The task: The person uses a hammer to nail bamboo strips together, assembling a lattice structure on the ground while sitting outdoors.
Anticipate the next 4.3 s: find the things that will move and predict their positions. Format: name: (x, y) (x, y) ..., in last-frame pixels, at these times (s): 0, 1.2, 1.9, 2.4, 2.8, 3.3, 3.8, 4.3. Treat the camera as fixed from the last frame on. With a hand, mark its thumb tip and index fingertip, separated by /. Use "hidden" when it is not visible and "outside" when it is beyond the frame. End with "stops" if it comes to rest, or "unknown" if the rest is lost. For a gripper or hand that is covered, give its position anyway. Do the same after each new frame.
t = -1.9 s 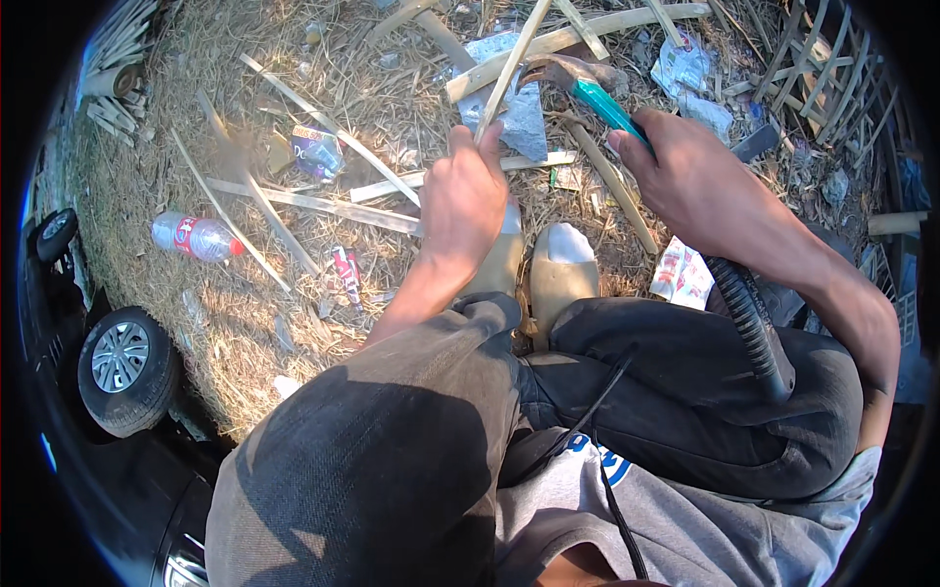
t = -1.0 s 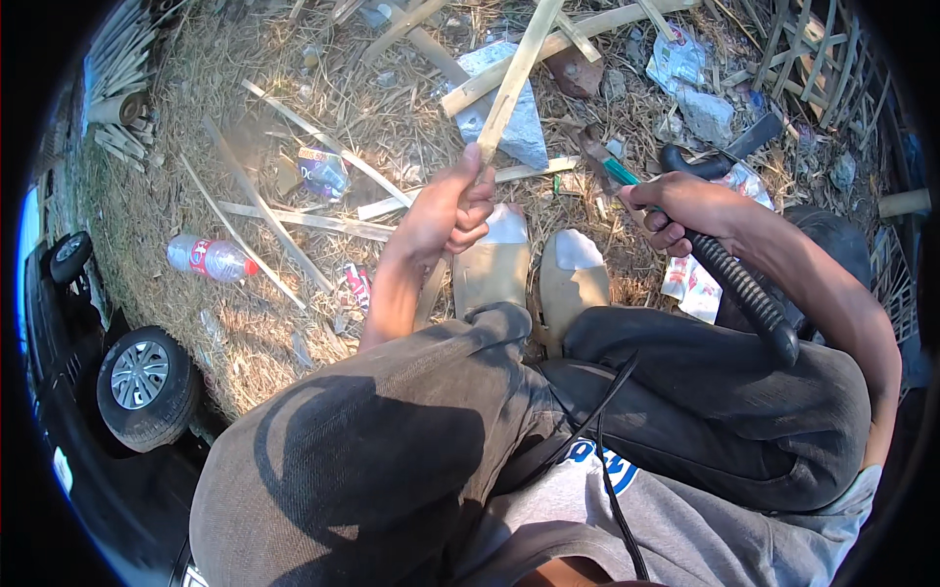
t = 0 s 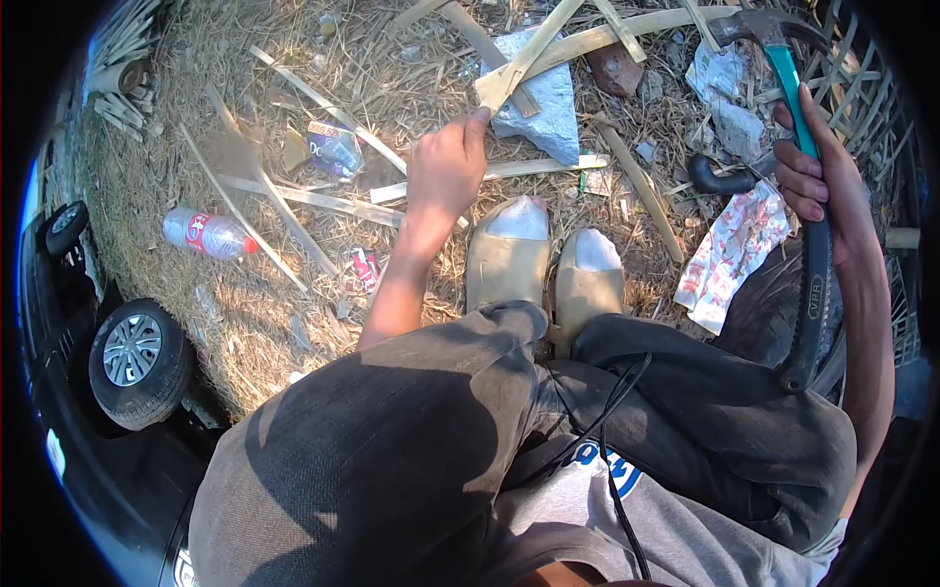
claw hammer with green and black handle: (808, 169) (616, 144) (639, 120) (608, 137) (641, 147) (712, 143) (696, 119) (675, 156)
long bamboo strip: (529, 56) (550, 32) (551, 30) (551, 29) (567, 8) (532, 46) (538, 39) (562, 27)
left hand: (485, 112)/(472, 143) (478, 95)/(470, 153) (479, 91)/(467, 144) (482, 100)/(461, 154) (486, 95)/(458, 162) (481, 105)/(466, 155) (483, 93)/(459, 154) (489, 103)/(469, 155)
right hand: (801, 96)/(774, 116) (608, 144)/(616, 171) (635, 109)/(639, 162) (600, 127)/(609, 162) (640, 155)/(627, 188) (748, 160)/(674, 155) (700, 107)/(665, 158) (675, 150)/(670, 189)

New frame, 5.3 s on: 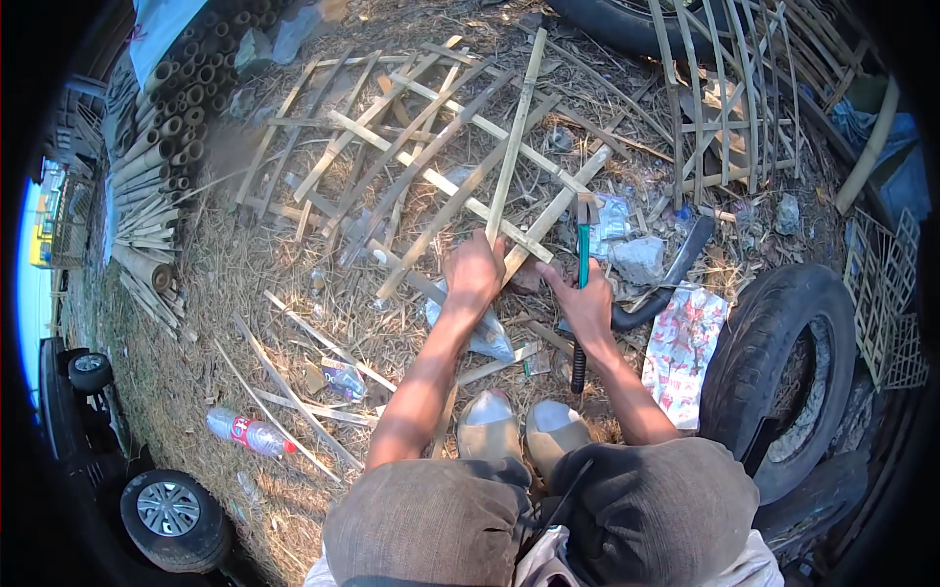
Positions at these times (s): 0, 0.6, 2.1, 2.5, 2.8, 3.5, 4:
claw hammer with green and black handle: (583, 279) (565, 282) (562, 330) (503, 340) (542, 322) (491, 336) (537, 328)
long bamboo strip: (507, 176) (474, 178) (454, 281) (453, 278) (452, 300) (450, 317) (450, 298)
bamboo lattice panel: (458, 183) (433, 168) (469, 280) stops
left hand: (500, 241)/(483, 246) (486, 227)/(475, 241) (470, 201)/(438, 189) (464, 200)/(444, 212) (464, 201)/(439, 215) (459, 207)/(432, 228) (461, 207)/(444, 217)
right hand: (549, 267)/(572, 285) (541, 251)/(564, 263) (565, 314)/(574, 352) (497, 339)/(529, 361) (511, 336)/(532, 355) (479, 339)/(513, 366) (526, 328)/(552, 357)

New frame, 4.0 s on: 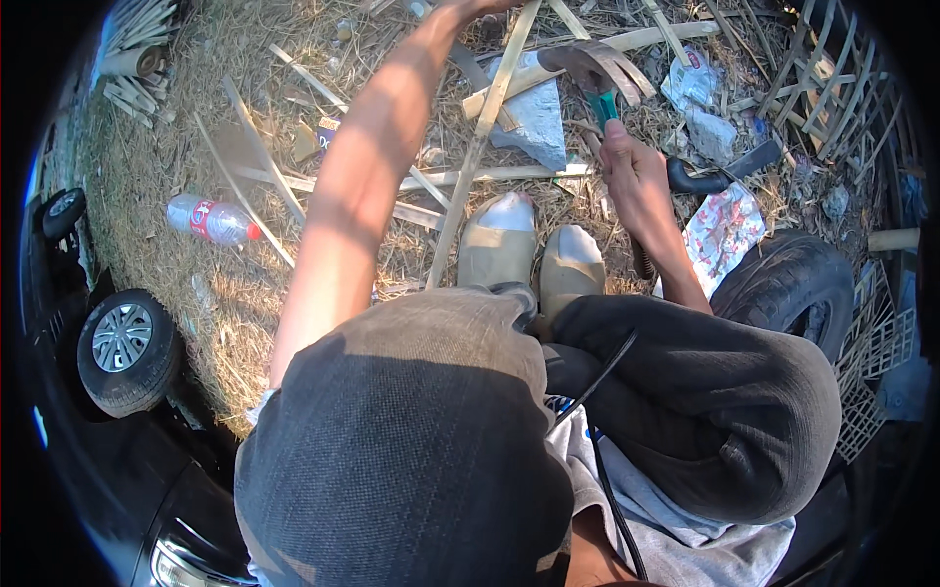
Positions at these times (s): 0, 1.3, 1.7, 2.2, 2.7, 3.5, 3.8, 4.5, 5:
claw hammer with green and black handle: (613, 135) (726, 203) stops
long bamboo strip: (502, 81) (493, 11) (493, 17) (524, 7) (435, 61) outside (402, 33) (414, 19) (442, 48)
bamboo lattice panel: (609, 32) (493, 40) (515, 18) (540, 9) (502, 81) (504, 30) (417, 60) (410, 40) (416, 67)
left hand: outside/(525, 0) (380, 65)/(354, 61) (387, 72)/(359, 70) (387, 74)/(348, 69) (435, 82)/(385, 45) (260, 64)/(276, 71) (231, 99)/(243, 113) (545, 128)/(504, 51) (534, 134)/(564, 84)
right hand: (608, 125)/(614, 175) (682, 82)/(688, 88) outside outside (674, 14)/(657, 20) (671, 23)/(644, 31) (646, 59)/(616, 59) (609, 76)/(574, 69) (606, 92)/(571, 90)

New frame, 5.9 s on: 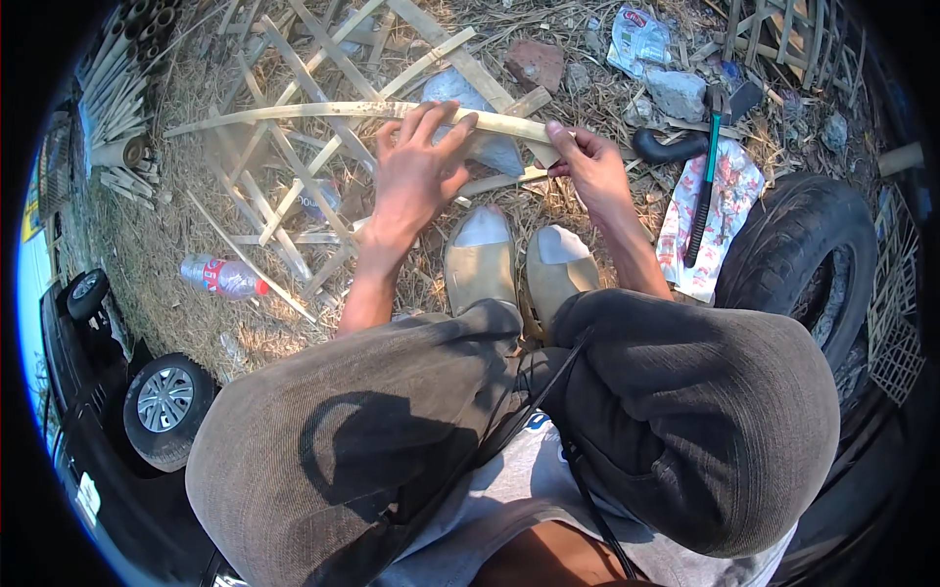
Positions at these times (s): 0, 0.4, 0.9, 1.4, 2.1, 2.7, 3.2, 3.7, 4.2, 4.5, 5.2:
long bamboo strip: (382, 110) (383, 112) (368, 142) (330, 137) (360, 110) (354, 131) (367, 111) (353, 109) (365, 57) (374, 41) (414, 74)
bamboo lattice panel: (352, 125) (361, 148) (349, 166) (304, 168) (308, 147) (288, 178) (289, 152) (275, 145) (282, 76) (327, 50) (356, 83)
left hand: (459, 173)/(474, 116) (548, 213)/(535, 197) (495, 156)/(512, 159) (506, 173)/(514, 171) (582, 180)/(588, 168) (544, 216)/(548, 209) (539, 234)/(536, 202) (560, 265)/(525, 190) (523, 184)/(520, 160) (405, 132)/(411, 135) (474, 146)/(474, 154)
right hand: (549, 125)/(542, 133) (548, 125)/(553, 136) (535, 167)/(530, 177) (544, 178)/(526, 181) (615, 178)/(597, 175) (577, 223)/(546, 214) (561, 258)/(541, 236) (579, 285)/(556, 259) (541, 202)/(518, 186) (449, 163)/(437, 156) (479, 159)/(478, 162)

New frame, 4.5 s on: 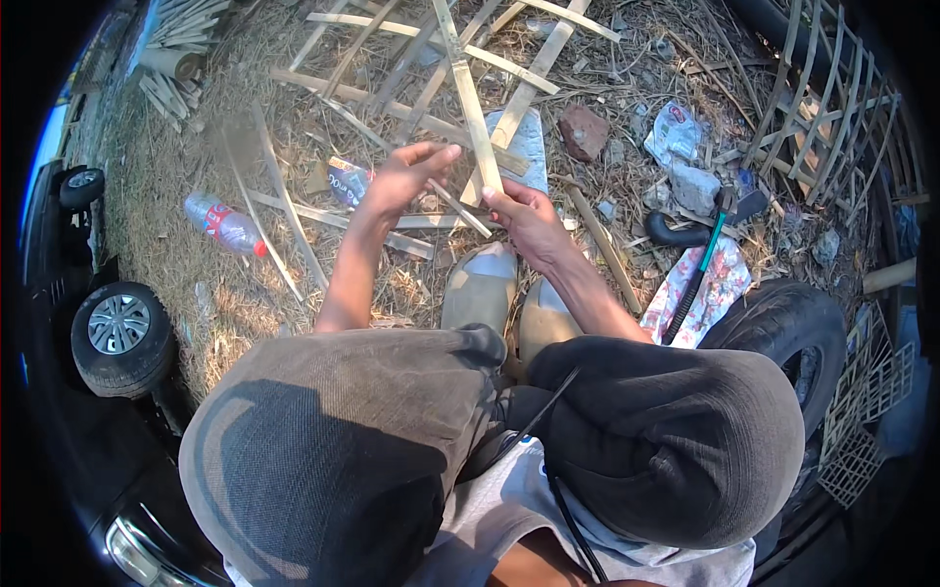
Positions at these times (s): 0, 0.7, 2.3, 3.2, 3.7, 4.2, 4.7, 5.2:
claw hammer with green and black handle: (705, 261) (705, 261) (705, 261) (705, 261) (705, 261) (705, 261) (705, 261) (726, 271)
long bamboo strip: (458, 62) (479, 104) (462, 70) (491, 134) (497, 137) (478, 124) (477, 118) (483, 125)
bamboo lattice panel: (426, 51) (438, 90) (458, 39) (436, 126) stops
left hand: (456, 152)/(456, 158) (510, 185)/(505, 193) (461, 188)/(452, 200) (509, 198)/(505, 203) (512, 200)/(506, 204) (488, 175)/(493, 157) (477, 169)/(484, 160) (492, 161)/(491, 152)
right hand: (486, 192)/(474, 184) (511, 198)/(508, 200) (691, 315)/(690, 319) (522, 171)/(520, 162) (513, 167)/(511, 159) (502, 171)/(510, 131) (589, 178)/(611, 164) (717, 257)/(717, 272)

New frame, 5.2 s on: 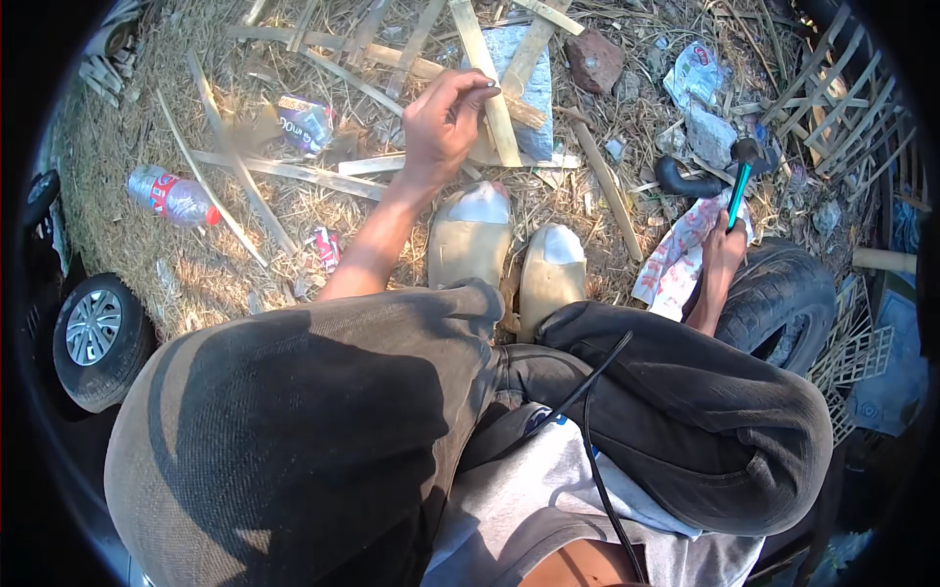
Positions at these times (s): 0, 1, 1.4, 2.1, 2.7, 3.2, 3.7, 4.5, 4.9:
claw hammer with green and black handle: (730, 223) (636, 186) (629, 187) (635, 191) (695, 162) (759, 125) (734, 138) (708, 125) (680, 95)
long bamboo strip: (474, 44) (486, 43) (474, 35) outside outside outside outside (491, 5) (491, 5)
bamboo lattice panel: (411, 37) (411, 37) (411, 37) (411, 37) (411, 37) outside outside outside outside
left hand: (484, 87)/(485, 77) (499, 87)/(500, 78) (483, 92)/(487, 82) (484, 99)/(491, 89) (500, 98)/(488, 86) (501, 101)/(469, 71) (521, 82)/(484, 63) (511, 69)/(481, 36) (510, 70)/(478, 27)
right hand: (723, 208)/(720, 222) (614, 179)/(637, 204) (610, 188)/(621, 207) (610, 195)/(619, 205) (686, 159)/(690, 192) (756, 130)/(783, 195) (719, 132)/(740, 190) (692, 125)/(724, 174) (672, 109)/(698, 155)

